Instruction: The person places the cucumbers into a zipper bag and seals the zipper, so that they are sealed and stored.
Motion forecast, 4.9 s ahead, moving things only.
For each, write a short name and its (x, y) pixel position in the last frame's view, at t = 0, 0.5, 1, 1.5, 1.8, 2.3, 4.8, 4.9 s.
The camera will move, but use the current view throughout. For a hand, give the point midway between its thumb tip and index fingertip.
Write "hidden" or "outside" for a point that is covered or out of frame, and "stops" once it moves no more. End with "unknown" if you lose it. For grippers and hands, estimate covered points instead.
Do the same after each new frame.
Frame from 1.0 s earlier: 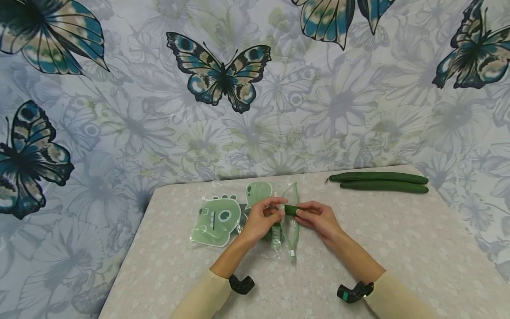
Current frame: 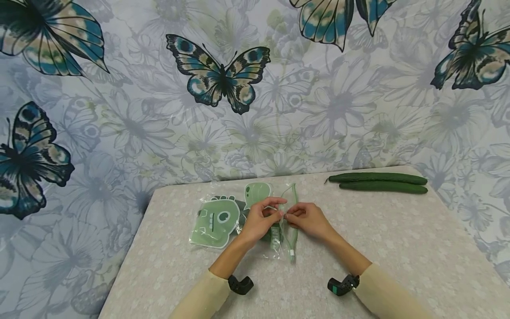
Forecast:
right hand: (280, 215) (280, 216) (280, 216) (312, 217) (344, 211) (388, 196) (425, 195) (425, 197)

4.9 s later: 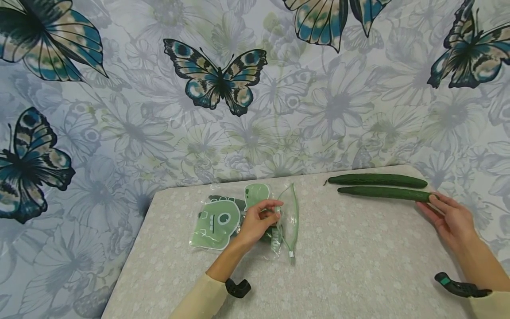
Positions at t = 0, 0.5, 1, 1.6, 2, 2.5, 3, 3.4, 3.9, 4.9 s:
long green cucumber: (385, 191) (378, 195) (360, 199) (340, 201) (332, 202) (310, 200) (287, 201) (271, 203) (258, 203) (247, 202)
right hand: (423, 195) (415, 201) (399, 203) (377, 203) (371, 203) (347, 201) (321, 201) (304, 204) (292, 206) (281, 204)

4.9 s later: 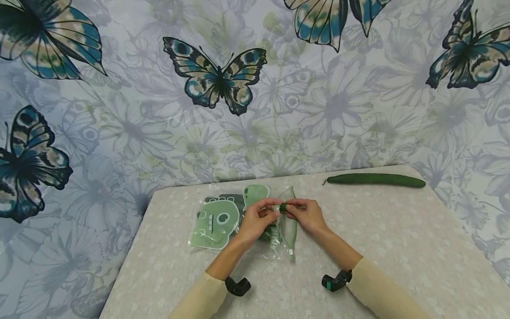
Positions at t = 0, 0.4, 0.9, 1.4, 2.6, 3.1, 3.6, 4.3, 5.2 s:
long green cucumber with stem: (375, 178) (375, 178) (375, 178) (375, 178) (375, 178) (377, 179) (378, 179) (377, 183) (358, 200)
right hand: (280, 204) (281, 203) (279, 208) (304, 202) (408, 181) (412, 181) (413, 181) (421, 188) (405, 203)

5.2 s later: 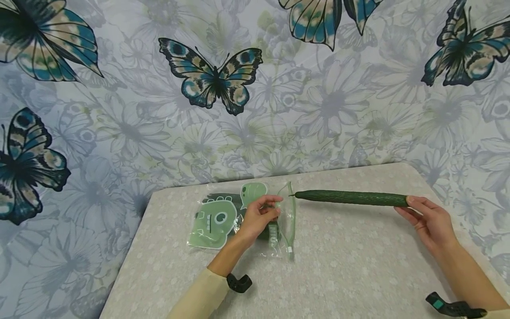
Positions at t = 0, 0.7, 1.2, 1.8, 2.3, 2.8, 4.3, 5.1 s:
long green cucumber with stem: (354, 198) (318, 200) (298, 197) (282, 194) (269, 193) (258, 191) (248, 191) (243, 191)
right hand: (402, 201) (363, 202) (342, 201) (321, 195) (309, 194) (299, 194) (285, 193) (278, 196)

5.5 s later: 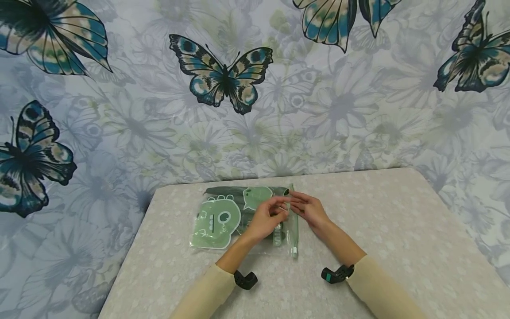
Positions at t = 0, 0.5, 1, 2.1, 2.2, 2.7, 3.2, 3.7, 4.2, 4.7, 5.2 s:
left hand: (282, 206) (278, 203) (291, 210) (252, 226) (256, 230) (273, 246) (282, 247) stops
right hand: (287, 197) (297, 199) (326, 207) (321, 229) (312, 234) (288, 248) (287, 245) (286, 241) (290, 233) (290, 220) (290, 212)

